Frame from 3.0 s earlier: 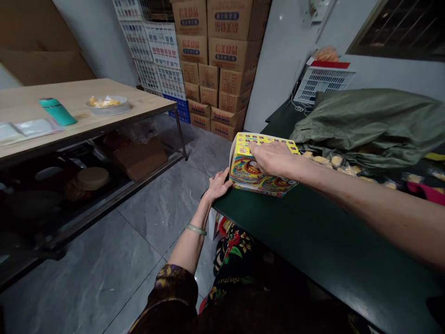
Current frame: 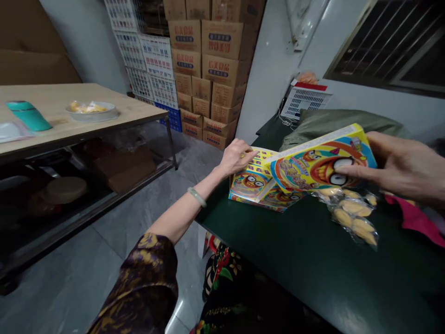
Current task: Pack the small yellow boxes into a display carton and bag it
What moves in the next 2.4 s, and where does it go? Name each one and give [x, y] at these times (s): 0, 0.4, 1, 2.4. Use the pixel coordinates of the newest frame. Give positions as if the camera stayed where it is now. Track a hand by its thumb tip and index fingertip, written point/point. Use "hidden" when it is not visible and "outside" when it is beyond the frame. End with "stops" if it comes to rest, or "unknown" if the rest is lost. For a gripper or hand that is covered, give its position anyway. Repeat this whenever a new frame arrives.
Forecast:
small yellow cartoon box: [321, 162] [341, 145] [281, 167] [250, 181]
small yellow cartoon box: [250, 178] [253, 180] [208, 145] [256, 153]
left hand: [258, 154]/[254, 156] [255, 182]/[253, 169] [201, 149]/[190, 134] [254, 152]/[249, 145]
right hand: [337, 165]/[337, 149] [356, 152]/[357, 137] [295, 166]/[296, 157] [259, 188]/[261, 175]

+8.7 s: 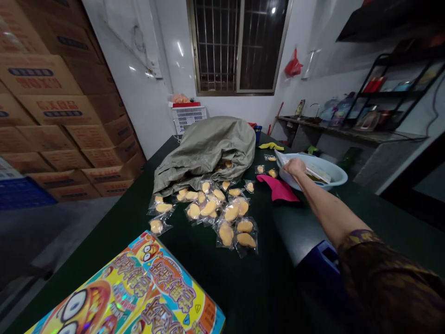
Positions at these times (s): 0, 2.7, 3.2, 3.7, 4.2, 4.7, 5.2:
colorful display carton of yellow boxes: [132, 299] [132, 299] [132, 299] [138, 332] hidden hidden hidden
clear plastic bag: [285, 167] [282, 162] [286, 146] [224, 206] hidden hidden hidden
right hand: [282, 160]/[282, 164] [290, 157]/[288, 155] [297, 134]/[294, 134] [232, 140]/[223, 151] unknown

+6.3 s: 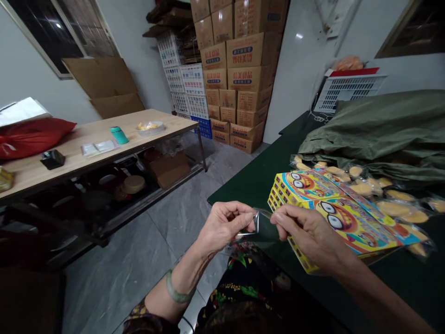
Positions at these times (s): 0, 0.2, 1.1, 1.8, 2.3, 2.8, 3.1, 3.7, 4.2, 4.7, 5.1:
colorful display carton of yellow boxes: [334, 215] [334, 215] [334, 215] [334, 215] [334, 215] [334, 215] [326, 220] stops
clear plastic bag: [257, 230] [259, 232] [265, 246] [234, 190] [241, 255] [301, 255] [308, 256] [349, 305] [369, 321] [341, 275] [338, 229]
left hand: [258, 215]/[257, 219] [258, 213]/[255, 223] [265, 228]/[268, 242] [200, 181]/[202, 184] [292, 263]/[302, 258] [274, 164]/[270, 163] [286, 163]/[293, 185] [320, 266]/[301, 250] [356, 272]/[336, 270] [324, 199]/[307, 199] [330, 171]/[311, 169]
right hand: [276, 214]/[285, 237] [272, 214]/[279, 233] [275, 215]/[270, 229] unknown

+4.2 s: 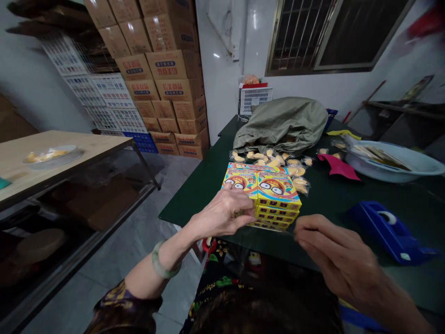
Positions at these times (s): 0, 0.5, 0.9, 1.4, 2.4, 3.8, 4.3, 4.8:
clear plastic bag: [268, 246] [257, 225] [257, 195] [257, 185] [259, 188] [259, 186] [261, 190] [262, 192]
left hand: [260, 220]/[252, 225] [236, 179]/[229, 183] [241, 159]/[233, 161] [242, 156]/[235, 160] [236, 158]/[232, 156] [235, 157]/[230, 154] [233, 160]/[231, 155] [231, 161]/[234, 156]
right hand: [304, 243]/[297, 252] [295, 182]/[296, 190] [284, 165]/[289, 174] [284, 160]/[289, 170] [281, 161]/[289, 171] [281, 167]/[289, 174] unknown

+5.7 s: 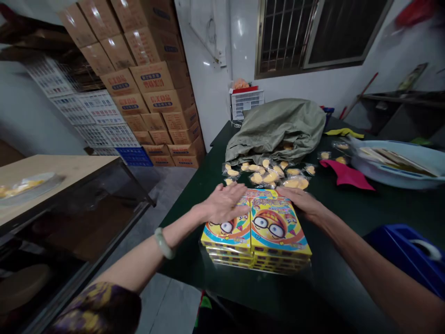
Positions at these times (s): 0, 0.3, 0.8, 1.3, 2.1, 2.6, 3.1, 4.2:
colorful display carton of yellow boxes: [256, 228] [259, 229] [244, 227] [244, 222] [240, 221] [238, 218] stops
clear plastic bag: [256, 234] [259, 237] [232, 183] [246, 244] [260, 266] [235, 165] [237, 204] [244, 208]
left hand: [251, 210]/[250, 191] [235, 267]/[241, 214] [160, 184]/[159, 187] [215, 198]/[210, 192] [215, 194]/[212, 193] [214, 181]/[210, 190] [212, 180]/[209, 191] [213, 190]/[207, 192]
right hand: [274, 190]/[274, 195] [281, 188]/[277, 195] [312, 252]/[309, 258] [258, 192]/[258, 172] [268, 256]/[282, 237] [252, 149]/[256, 155] [260, 155]/[257, 173] [248, 181]/[250, 186]

